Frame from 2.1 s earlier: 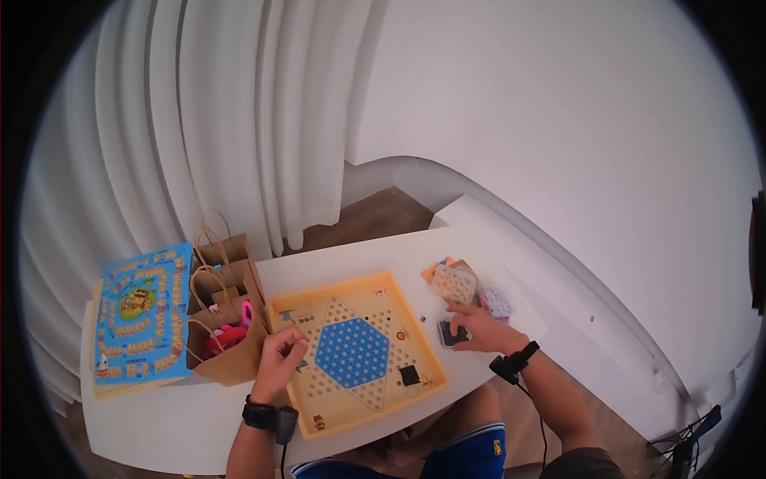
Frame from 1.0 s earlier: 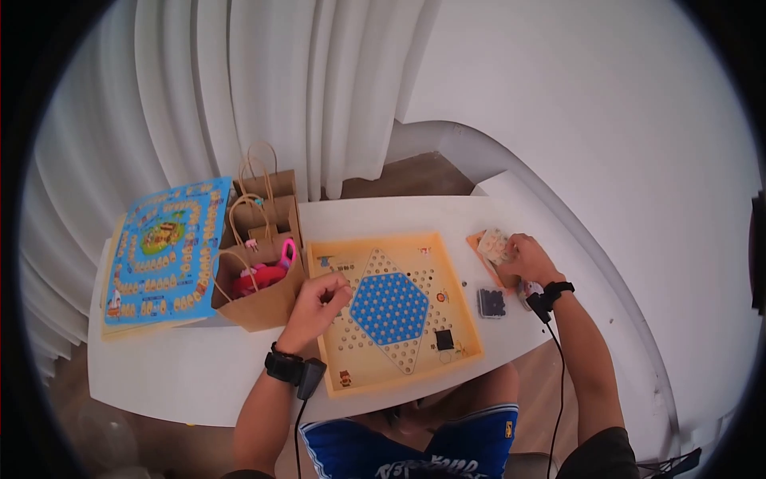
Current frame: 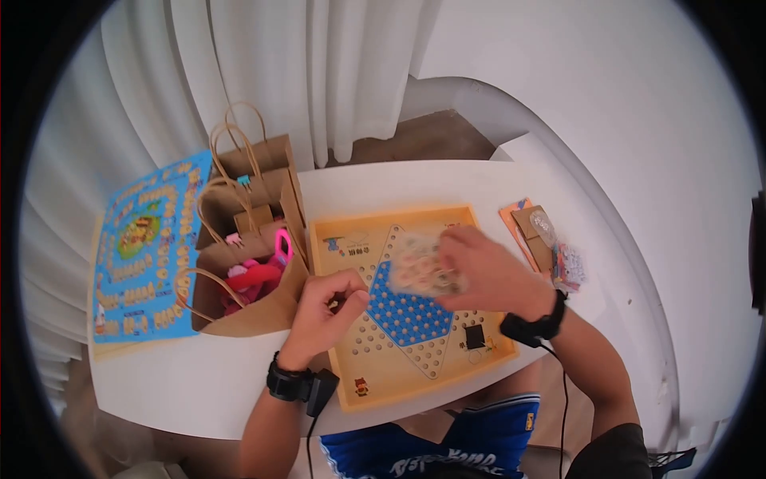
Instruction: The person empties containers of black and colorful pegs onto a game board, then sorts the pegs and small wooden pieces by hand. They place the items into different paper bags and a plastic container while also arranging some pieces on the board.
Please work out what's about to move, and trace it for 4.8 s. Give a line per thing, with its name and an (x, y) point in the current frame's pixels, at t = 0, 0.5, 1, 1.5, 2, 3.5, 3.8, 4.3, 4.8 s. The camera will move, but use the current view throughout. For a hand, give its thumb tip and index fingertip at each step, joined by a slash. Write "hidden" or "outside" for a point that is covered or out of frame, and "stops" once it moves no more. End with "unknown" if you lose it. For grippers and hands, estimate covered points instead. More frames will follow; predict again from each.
clear box of round wooden pieces: (424, 266) (350, 263) (345, 255) stops
clear box of colorful pegs: (564, 278) (564, 278) (564, 278) (564, 278) hidden hidden (568, 270) (565, 262) (425, 262)
clear box of white pieces: (570, 262) (570, 262) (570, 262) (570, 262) (570, 262) (544, 244) stops
small black square: (474, 336) (474, 336) (474, 336) (483, 345) (492, 350) stops
right hand: (445, 298)/(456, 262) (366, 312)/(380, 271) (425, 279)/(427, 266) (484, 357)/(481, 349) (542, 288)/(541, 275) (542, 268)/(548, 242) (565, 268)/(566, 249) (570, 285)/(572, 250) (441, 287)/(419, 245)

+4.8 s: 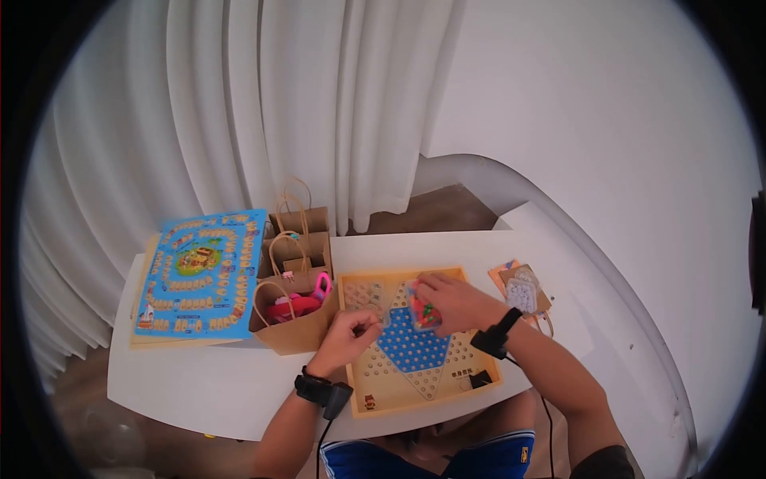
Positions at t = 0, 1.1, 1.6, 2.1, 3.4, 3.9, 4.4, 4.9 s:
clear box of colorful pegs: (424, 307) (405, 298) stops
clear box of white pieces: (522, 295) (522, 295) (518, 294) (458, 292) (439, 289) stops
clear box of black pieces: (510, 333) (510, 333) (510, 333) (510, 333) (510, 333) (512, 332) (448, 326) (448, 319)
right hand: (436, 326)/(420, 293) (459, 299)/(462, 286) (523, 317)/(527, 299) (469, 309)/(471, 291) (488, 299)/(492, 287) (516, 349)/(518, 331) (456, 343)/(456, 326) (467, 329)/(467, 310)

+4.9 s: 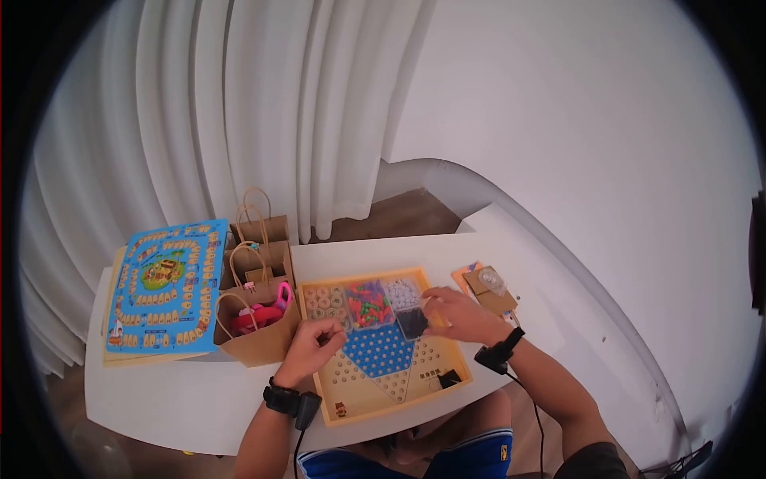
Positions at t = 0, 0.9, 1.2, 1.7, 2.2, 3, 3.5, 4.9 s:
flat brown paper bag with orange booklet: (491, 291) (491, 291) (486, 294) (481, 293) (400, 354) (370, 378) stops
small clear plastic dice container: (491, 279) (491, 279) (485, 280) (487, 271) (375, 339) (335, 329) (327, 386) (407, 369)
left hand: (343, 336)/(335, 342) (344, 336)/(335, 343) (342, 337)/(335, 344) (344, 337)/(337, 344) (341, 326)/(336, 337) (342, 330)/(335, 335) (343, 332)/(336, 338) (385, 374)/(384, 359)
right hand: (432, 332)/(431, 313) (486, 288)/(508, 279) (479, 292)/(501, 285) (492, 280)/(504, 268) (406, 342)/(395, 326) (388, 327)/(384, 312) (370, 399)/(364, 387) (471, 300)/(472, 311)

